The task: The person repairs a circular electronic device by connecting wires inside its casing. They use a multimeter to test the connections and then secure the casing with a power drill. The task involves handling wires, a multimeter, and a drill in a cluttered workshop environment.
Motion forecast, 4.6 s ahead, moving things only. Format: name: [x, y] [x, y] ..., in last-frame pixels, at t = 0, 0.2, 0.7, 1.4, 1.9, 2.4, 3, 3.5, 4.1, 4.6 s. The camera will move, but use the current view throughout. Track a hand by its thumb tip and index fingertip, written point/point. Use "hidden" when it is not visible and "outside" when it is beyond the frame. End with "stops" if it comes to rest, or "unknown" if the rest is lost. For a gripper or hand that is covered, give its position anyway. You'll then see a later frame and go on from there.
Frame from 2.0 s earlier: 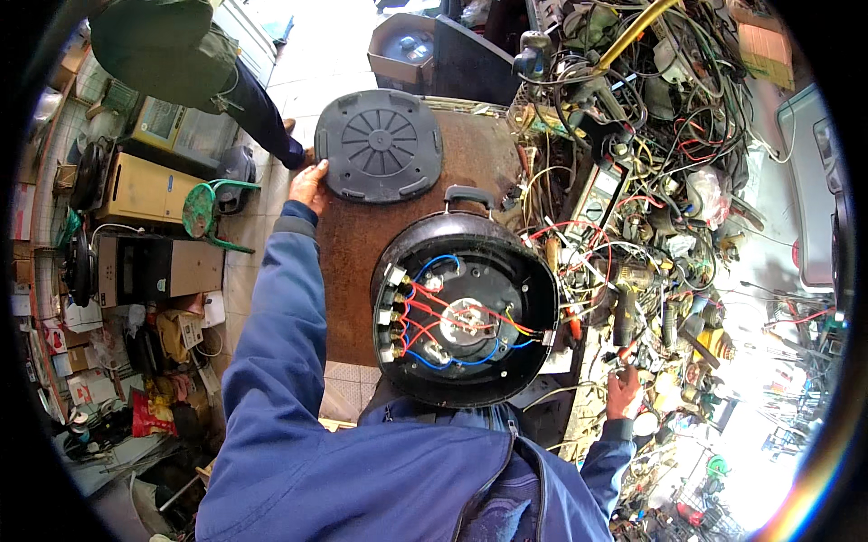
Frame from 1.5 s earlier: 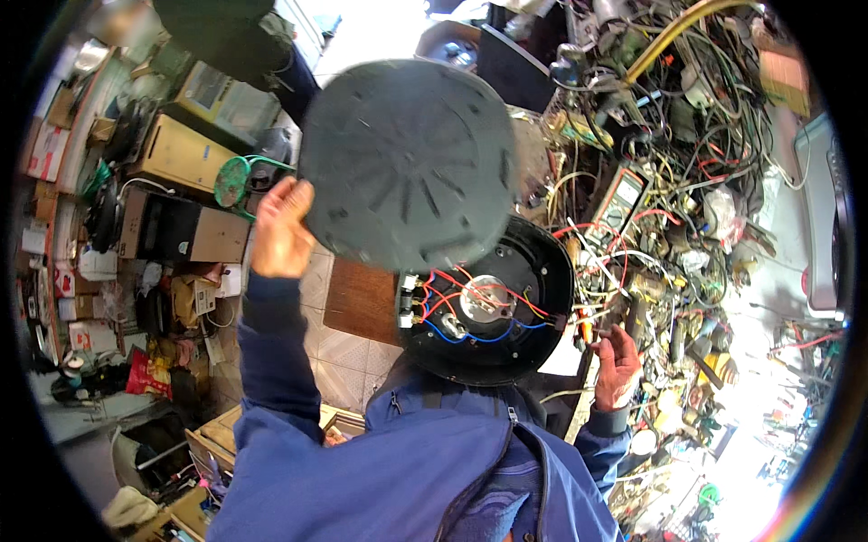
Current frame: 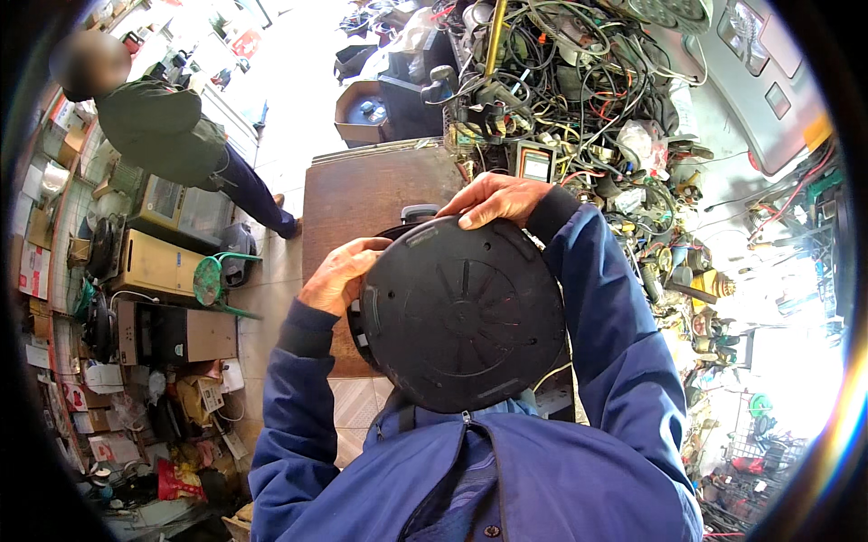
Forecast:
round black plastic base cover: [464, 313] [453, 316] [393, 278] [443, 294] [451, 291] [453, 289] [435, 289] [426, 295] [425, 300] [428, 293]
black electric cooker pot with handle: [407, 236] [407, 236] [407, 236] [407, 236] [407, 236] [407, 236] [407, 236] [433, 216] [410, 220] [444, 227]
left hand: [367, 249]/[389, 242] [384, 266]/[397, 257] [318, 332]/[313, 309] [346, 337]/[329, 301] [341, 325]/[333, 288] [344, 321]/[337, 286] [348, 321]/[335, 287] [356, 318]/[342, 291] [359, 317]/[344, 290] [350, 320]/[340, 295]
right hand: [463, 227]/[439, 220] [440, 228]/[422, 219] [494, 320]/[500, 295] [478, 352]/[501, 323] [474, 357]/[498, 329] [474, 359]/[497, 333] [484, 337]/[513, 304] [490, 326]/[511, 300] [496, 326]/[513, 306] [500, 323]/[519, 301]

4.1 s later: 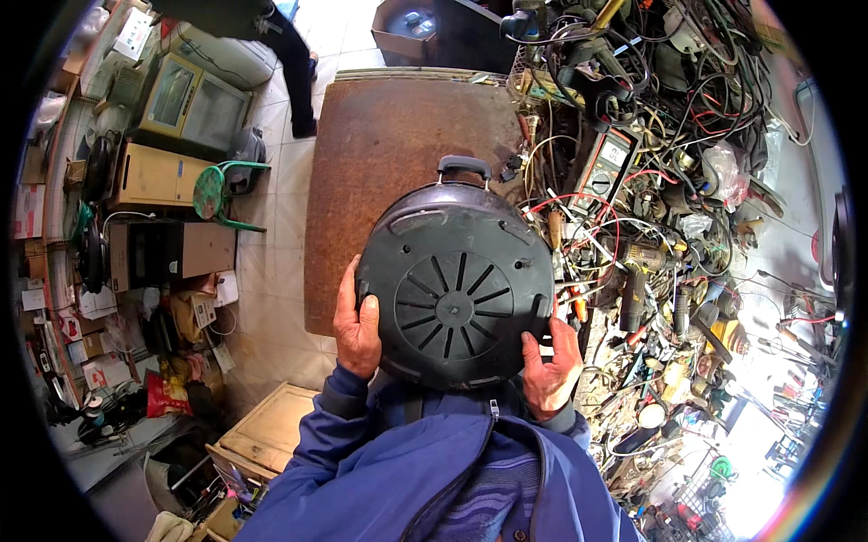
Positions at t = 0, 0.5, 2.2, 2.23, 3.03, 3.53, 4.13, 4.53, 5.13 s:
black electric cooker pot with handle: [458, 201] [488, 210] [443, 261] stops
worn yellow and black cordless drill: [642, 266] [642, 266] [649, 369] [648, 369] [605, 313] [644, 329] [611, 334] [602, 329] [602, 321]
left hand: [370, 298]/[355, 260] [357, 297]/[349, 260] [477, 342]/[477, 295] stops
right hand: [526, 336]/[550, 317] [531, 335]/[558, 313] [630, 397]/[650, 361] [628, 396]/[648, 361] [618, 362]/[610, 308] [629, 372]/[653, 318] [614, 380]/[615, 326] [600, 384]/[608, 327] [614, 378]/[616, 323]

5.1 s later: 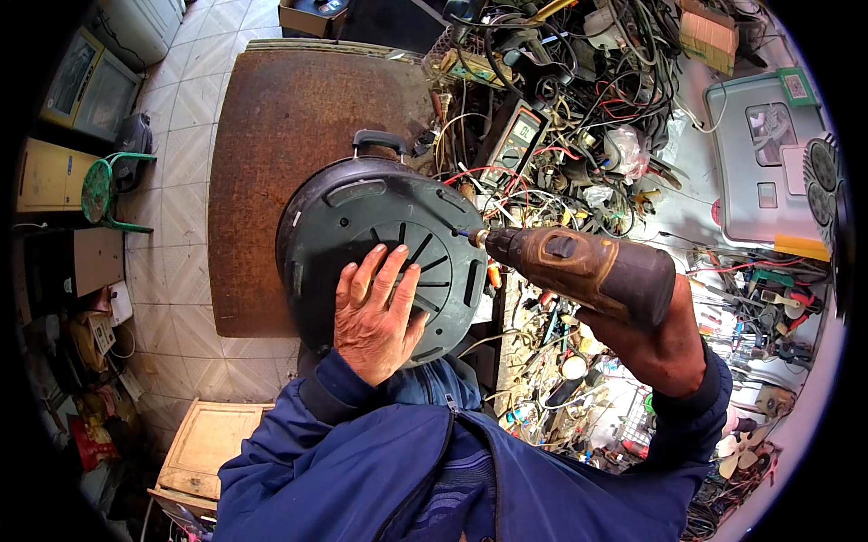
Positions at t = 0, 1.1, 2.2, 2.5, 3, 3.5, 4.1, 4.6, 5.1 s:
worn yellow and black cordless drill: [580, 267] [587, 267] [589, 266] [591, 268] [583, 265] [581, 266] [566, 288] [598, 308] [496, 372]
right hand: [585, 319]/[582, 271] [590, 324]/[590, 257] [587, 318]/[590, 265] [587, 318]/[585, 267] [583, 314]/[575, 264] [578, 312]/[573, 269] [576, 320]/[567, 257] [590, 347]/[575, 279] [528, 415]/[480, 344]

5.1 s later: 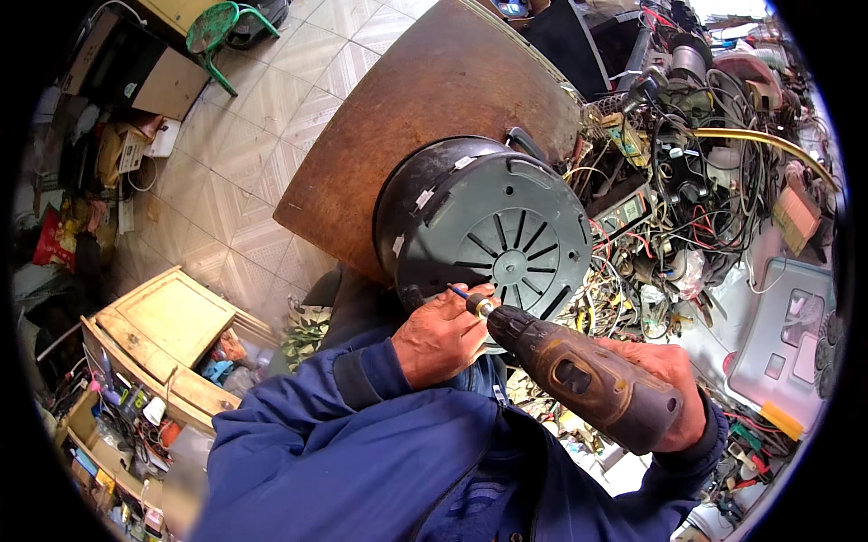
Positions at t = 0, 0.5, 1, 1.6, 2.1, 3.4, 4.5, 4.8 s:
worn yellow and black cordless drill: [586, 378] [567, 378] [569, 384] [574, 386] [560, 378] [539, 381] [506, 405] [631, 367]
left hand: [475, 343]/[490, 318] [480, 336]/[494, 310] [477, 336]/[490, 315] [417, 300]/[414, 282] [418, 298]/[413, 276] [422, 300]/[415, 274] [421, 298]/[407, 246] [422, 289]/[412, 231]
right hand: [593, 425]/[585, 349] [574, 422]/[567, 356] [572, 427]/[567, 361] [571, 424]/[570, 361] [563, 419]/[560, 354] [548, 420]/[553, 359] [562, 395]/[538, 349] [634, 380]/[637, 317]

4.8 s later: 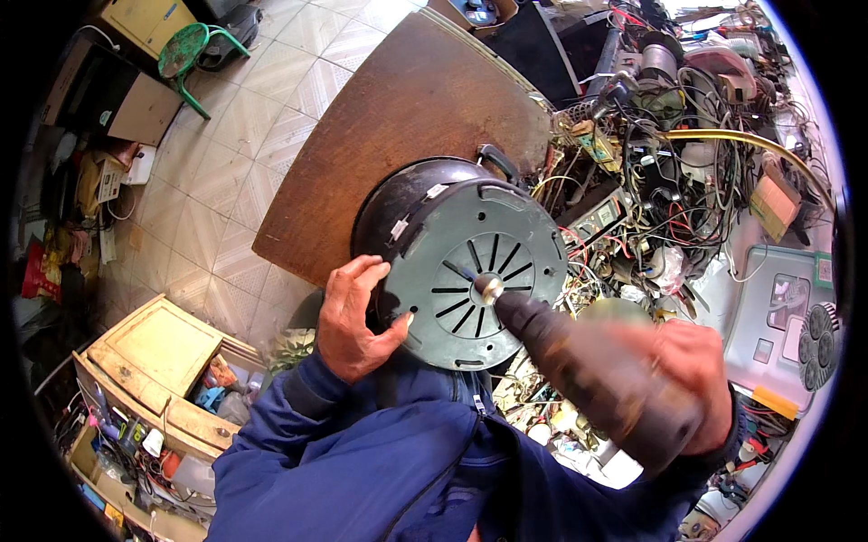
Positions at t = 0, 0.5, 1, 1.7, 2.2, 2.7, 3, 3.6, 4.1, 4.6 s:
black electric cooker pot with handle: [420, 225] [433, 213] stops
worn yellow and black cordless drill: [604, 379] [625, 298] [609, 293] [610, 283] [605, 273] [607, 276] [601, 283] [602, 285] [593, 289] [654, 353]
left hand: [400, 315]/[385, 263] [439, 267]/[434, 191] unknown
right hand: [608, 391]/[606, 334] [607, 346]/[612, 293] [604, 337]/[605, 282] [611, 331]/[606, 275] [615, 323]/[611, 268] [613, 317]/[612, 257] [596, 333]/[604, 268] [595, 335]/[609, 269] [598, 315]/[607, 258] [645, 364]/[654, 304]

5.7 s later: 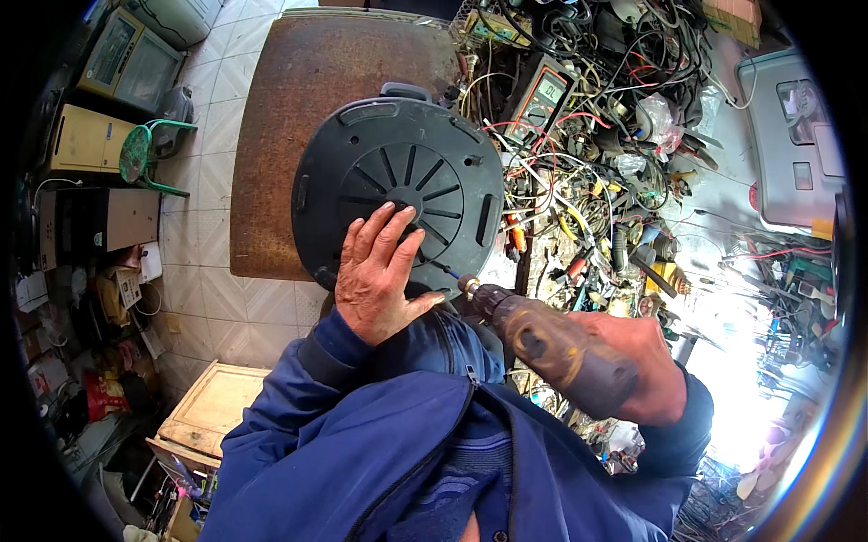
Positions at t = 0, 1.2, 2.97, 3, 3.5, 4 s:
worn yellow and black cordless drill: [556, 348] [540, 344] [500, 353] [508, 368] [591, 351] [544, 361]
right hand: [560, 387]/[559, 331] [554, 373]/[562, 322] [547, 370]/[556, 348] [551, 378]/[560, 354] [572, 368]/[586, 348] [538, 398]/[546, 359]

